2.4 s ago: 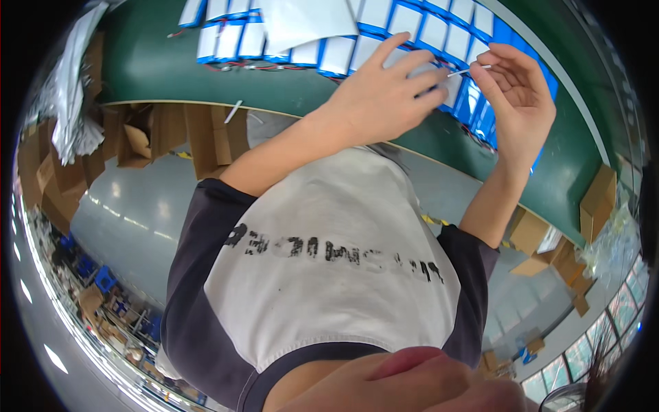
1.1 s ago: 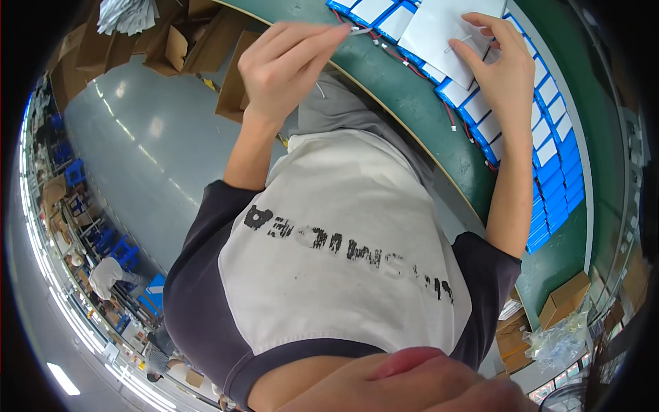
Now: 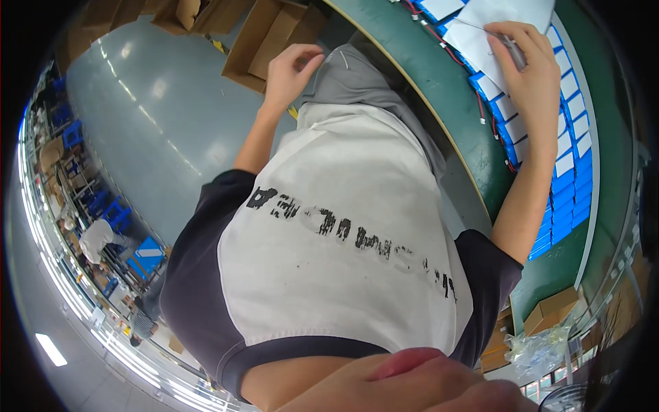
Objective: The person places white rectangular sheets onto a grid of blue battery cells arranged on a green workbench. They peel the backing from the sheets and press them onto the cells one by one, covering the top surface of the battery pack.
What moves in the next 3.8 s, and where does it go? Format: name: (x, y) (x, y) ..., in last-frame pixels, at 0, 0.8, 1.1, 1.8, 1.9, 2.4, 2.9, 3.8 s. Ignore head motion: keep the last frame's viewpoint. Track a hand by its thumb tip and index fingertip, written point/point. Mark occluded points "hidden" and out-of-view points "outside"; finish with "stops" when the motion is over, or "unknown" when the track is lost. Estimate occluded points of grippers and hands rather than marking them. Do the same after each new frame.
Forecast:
white glossy backing sheet: (488, 36) (488, 36) (488, 36) (488, 36) (488, 36) (488, 36) (510, 30) hidden
left hand: (321, 58)/(319, 50) (442, 17)/(435, 10) (484, 34)/(484, 11) (468, 22)/(478, 15) (471, 34)/(482, 29) (470, 17)/(478, 6) (444, 20)/(487, 24) unknown
right hand: (494, 39)/(492, 29) (493, 38)/(493, 9) (495, 40)/(502, 11) (601, 64)/(598, 57) (584, 56)/(583, 51) (595, 64)/(593, 61) unknown

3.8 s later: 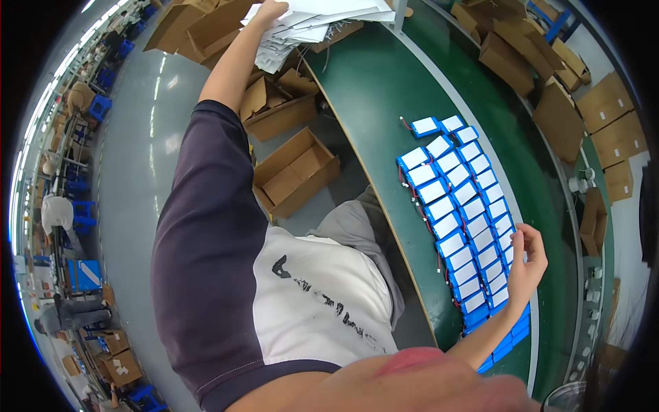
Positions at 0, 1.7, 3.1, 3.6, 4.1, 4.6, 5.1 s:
long white label backing sheet: hidden hidden (456, 262) (456, 270) (457, 254) (479, 248) (449, 208)
left hand: (274, 9)/(273, 11) (582, 82)/(566, 64) (497, 216)/(500, 227) (495, 224)/(501, 239) (499, 203)/(506, 223) (490, 225)/(501, 214) (488, 178)/(499, 166)
right hand: (519, 232)/(517, 228) (518, 281)/(530, 263) (488, 262)/(481, 249) (501, 265)/(487, 248) (489, 260)/(504, 254) (489, 274)/(503, 253) (529, 307)/(527, 301)

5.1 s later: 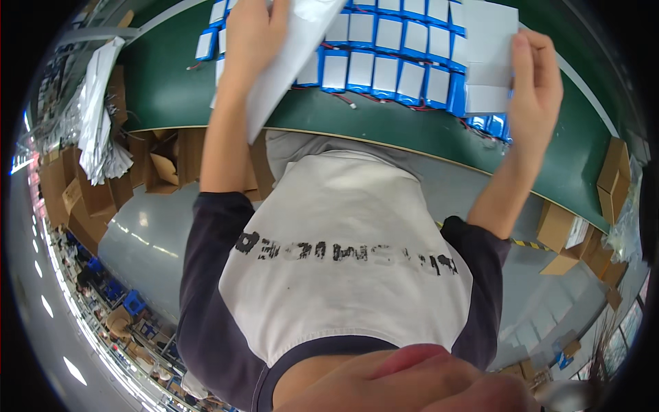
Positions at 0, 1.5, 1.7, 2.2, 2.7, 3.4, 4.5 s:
long white label backing sheet: (288, 57) (295, 30) stops
strip of white rectangular labels: (489, 57) (530, 49) (530, 57) (540, 53) (534, 60) (540, 56) (539, 67)
left hand: outside (471, 49)/(488, 35) (480, 51)/(497, 35) (489, 53)/(510, 47) (506, 60)/(523, 43) (530, 45)/(533, 33) (506, 61)/(523, 57)
right hand: (510, 37)/(502, 32) (519, 23)/outside (525, 36)/(516, 9) (531, 32)/(525, 9) (539, 51)/(533, 31) (545, 46)/(547, 43) (547, 58)/(548, 53)

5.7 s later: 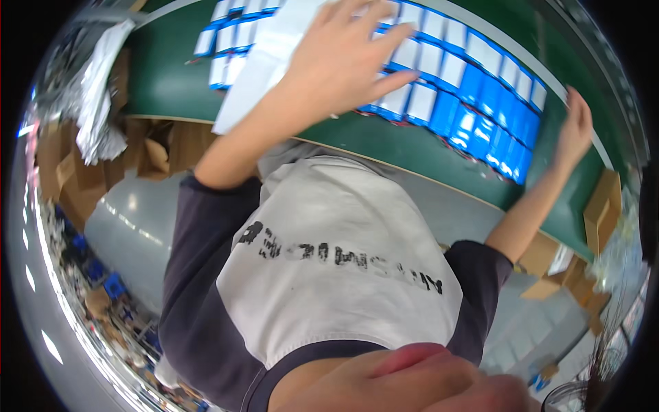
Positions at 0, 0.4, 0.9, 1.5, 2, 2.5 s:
long white label backing sheet: (263, 62) (250, 62) (287, 82) (286, 81) (303, 70) (275, 52)
left hand: (407, 72)/(415, 31) (231, 107)/(226, 93) (246, 48)/(279, 47) (244, 37)/(268, 26) (297, 29)/(300, 1) (268, 15)/outside
right hand: (572, 95)/(567, 87) (477, 107)/(466, 90) (316, 68)/(308, 48) (302, 86)/(316, 49) (331, 77)/(341, 40) (453, 84)/(452, 63)

